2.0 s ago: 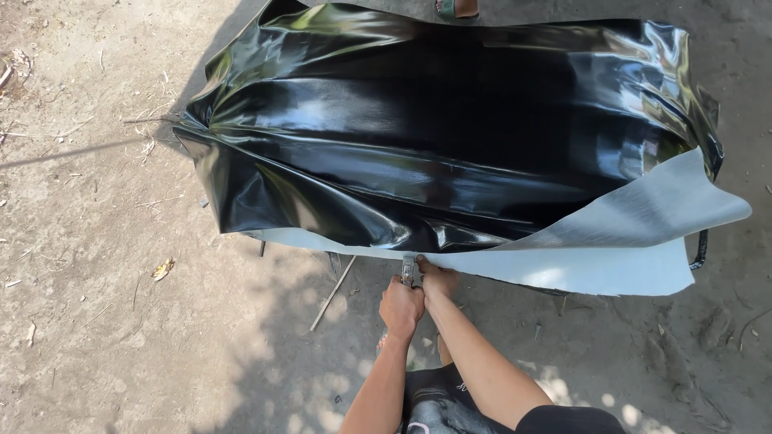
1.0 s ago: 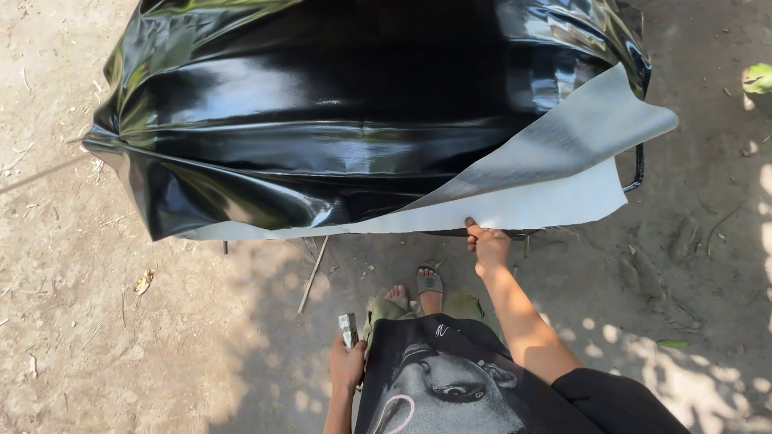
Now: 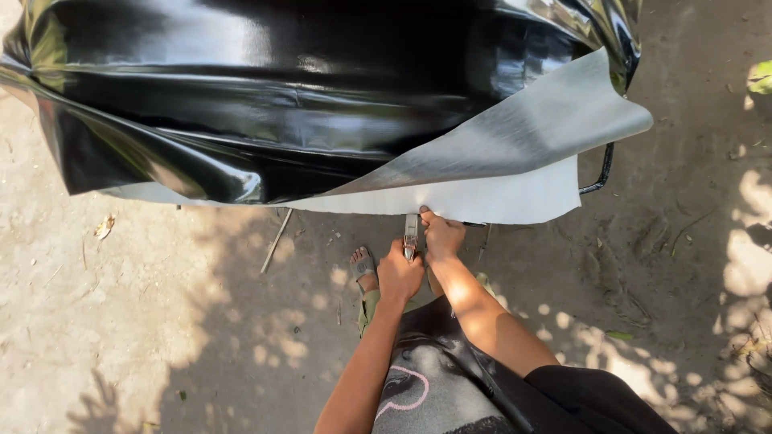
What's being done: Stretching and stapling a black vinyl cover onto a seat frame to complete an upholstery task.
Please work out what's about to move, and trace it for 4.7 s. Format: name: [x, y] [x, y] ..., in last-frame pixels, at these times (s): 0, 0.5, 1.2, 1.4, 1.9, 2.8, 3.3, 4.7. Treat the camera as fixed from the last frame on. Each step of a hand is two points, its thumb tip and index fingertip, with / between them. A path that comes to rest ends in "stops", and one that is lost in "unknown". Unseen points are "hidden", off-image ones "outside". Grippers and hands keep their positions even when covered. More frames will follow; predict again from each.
metal staple gun: [411, 235] [415, 238] [433, 230] [432, 225] [433, 223] [432, 226] [435, 229] [504, 235]
white foam sheet: [452, 199] [463, 200] [465, 202] [469, 202] [476, 202] [462, 198] stops
left hand: [421, 258]/[412, 252] [424, 257]/[421, 257] [440, 249]/[432, 244] [443, 249]/[432, 244] [441, 245]/[424, 238] [442, 251]/[436, 248] [457, 247]/[444, 248] [519, 215]/[487, 237]
right hand: [422, 211]/[423, 222] [444, 202]/[444, 221] [436, 207]/[445, 233] [435, 204]/[447, 234] [434, 202]/[450, 229] [537, 209]/[537, 213] [571, 164]/[571, 176] [553, 221]/[553, 173]

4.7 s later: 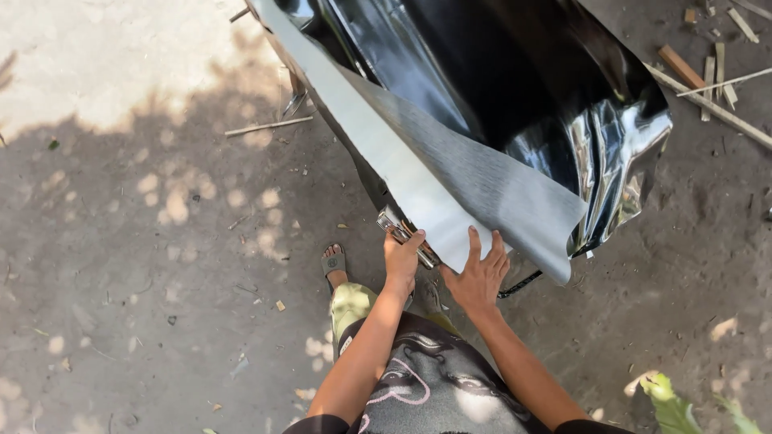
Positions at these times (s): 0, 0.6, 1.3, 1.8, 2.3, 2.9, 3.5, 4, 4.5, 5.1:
metal staple gun: [404, 234] [399, 234] [388, 245] [391, 251] [402, 233] [387, 264] [418, 251] [418, 255] [420, 251] [421, 249]
white foam sheet: [404, 181] [411, 151] [404, 146] [384, 149] [381, 149] [411, 200] [416, 210] [420, 215] [420, 217] [415, 221]
left hand: [427, 224]/[392, 229] [418, 244]/[411, 237] [406, 262]/[395, 255] [404, 266]/[394, 260] [416, 247]/[407, 243] [399, 276]/[391, 280] [421, 267]/[413, 261] [416, 279]/[408, 262] [418, 270]/[408, 260] [421, 265]/[415, 264]
right hand: [442, 267]/[473, 226] [491, 233]/[490, 232] [456, 264]/[460, 261] [433, 252]/[443, 243] [431, 235]/[423, 215] [436, 248]/[420, 253] [439, 234]/[434, 250] [440, 231]/[441, 240] [439, 232]/[431, 251] [429, 242]/[427, 255]

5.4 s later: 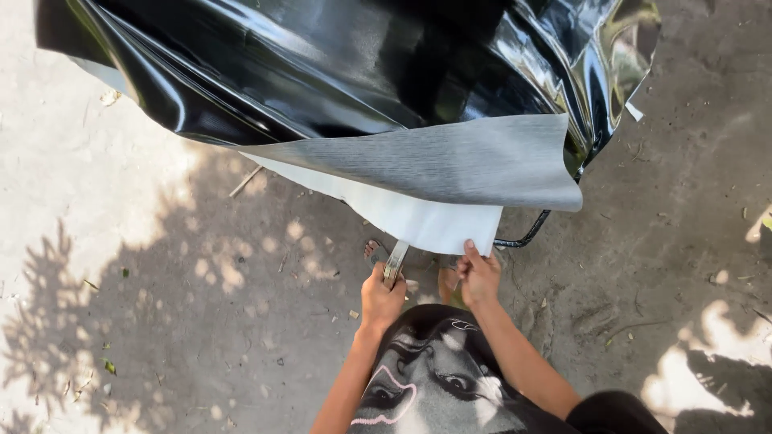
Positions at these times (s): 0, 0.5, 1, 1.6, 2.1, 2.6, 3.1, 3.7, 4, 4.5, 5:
metal staple gun: [394, 263] [377, 281] [282, 356] [272, 327] [159, 222] [186, 170] [212, 168] [221, 167] [228, 161] [250, 150] [243, 149]
white foam sheet: [392, 211] [394, 210] [374, 199] stops
glossy black vinyl cover: [350, 54] [350, 54] [350, 54] [288, 44] [213, 24] [275, 3] [261, 16] [254, 34] [240, 54] [234, 74] [235, 73]
left hand: [398, 281]/[394, 280] [396, 290]/[387, 290] [296, 354]/[299, 361] [284, 328]/[288, 329] [155, 219]/[166, 225] [179, 144]/[208, 154] [206, 131]/[219, 149] [220, 135]/[204, 159] [220, 135]/[227, 158] [240, 133]/[246, 133] [232, 132]/[240, 139]
right hand: [467, 240]/[469, 249] [464, 250]/[456, 268] [442, 274]/[448, 280] [340, 204]/[345, 192] [202, 149]/[206, 170] [249, 154]/[243, 175] [238, 150]/[228, 168] [247, 148]/[249, 164] [253, 143]/[253, 159] [242, 147]/[249, 168] [245, 140]/[247, 148]

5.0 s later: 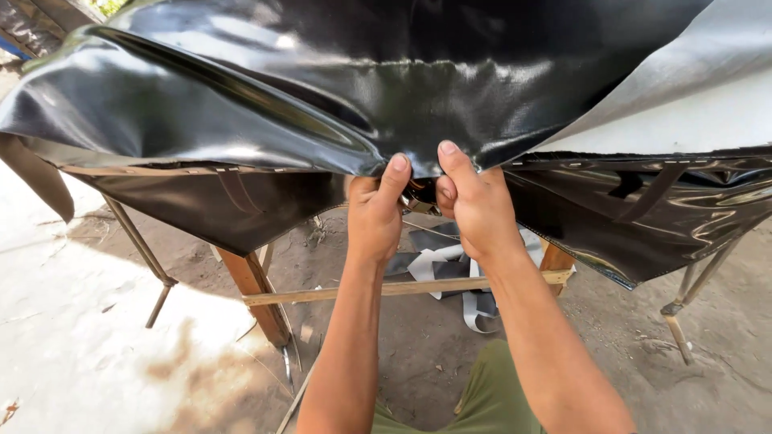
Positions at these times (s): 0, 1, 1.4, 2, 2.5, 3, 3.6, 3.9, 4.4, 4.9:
metal staple gun: [419, 198] [360, 180] [356, 185] [373, 218] [388, 265] [424, 215] [425, 209] [433, 215] [437, 207] [439, 208]
glossy black vinyl cover: [398, 66] [417, 78] [420, 90] [420, 90] [414, 88] [400, 96] [406, 94] [406, 86] [407, 86] [412, 90]
left hand: [400, 163]/[412, 178] [422, 169]/[415, 181] [421, 175]/[412, 179] [410, 212]/[405, 210] [415, 273]/[415, 275] [443, 243]/[437, 239] [436, 229]/[432, 236] [456, 250]/[443, 230] [447, 236]/[441, 236] [450, 234]/[441, 233]
right hand: [446, 144]/[444, 170] [446, 151]/[444, 204] [447, 155]/[447, 208] [446, 158]/[446, 210] [449, 164]/[460, 221] [445, 171]/[454, 225] [445, 170]/[450, 223] [447, 171]/[453, 223] [452, 172]/[457, 223] [453, 173]/[458, 222]

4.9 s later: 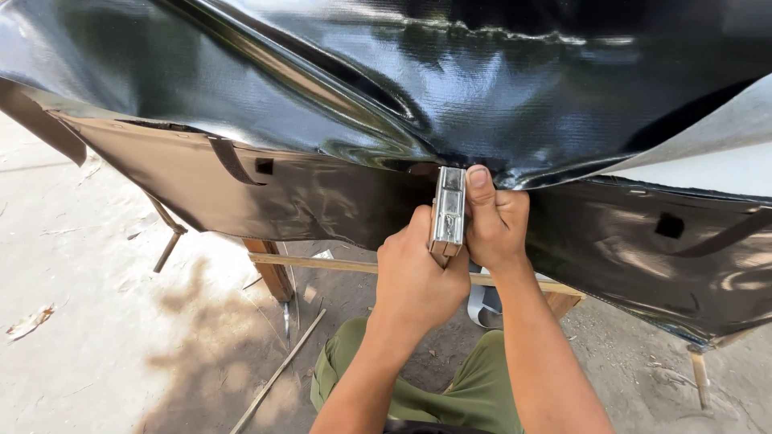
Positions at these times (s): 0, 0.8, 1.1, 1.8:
metal staple gun: [448, 215] [454, 217] [464, 218] [457, 217]
glossy black vinyl cover: [446, 60] [470, 48] [467, 45] [455, 55]
left hand: [455, 246]/[445, 244] [461, 234]/[452, 250] [478, 251]/[464, 238] [460, 235]/[444, 235]
right hand: [474, 173]/[469, 230] [502, 170]/[485, 207] [503, 178]/[491, 212] [504, 174]/[489, 214]

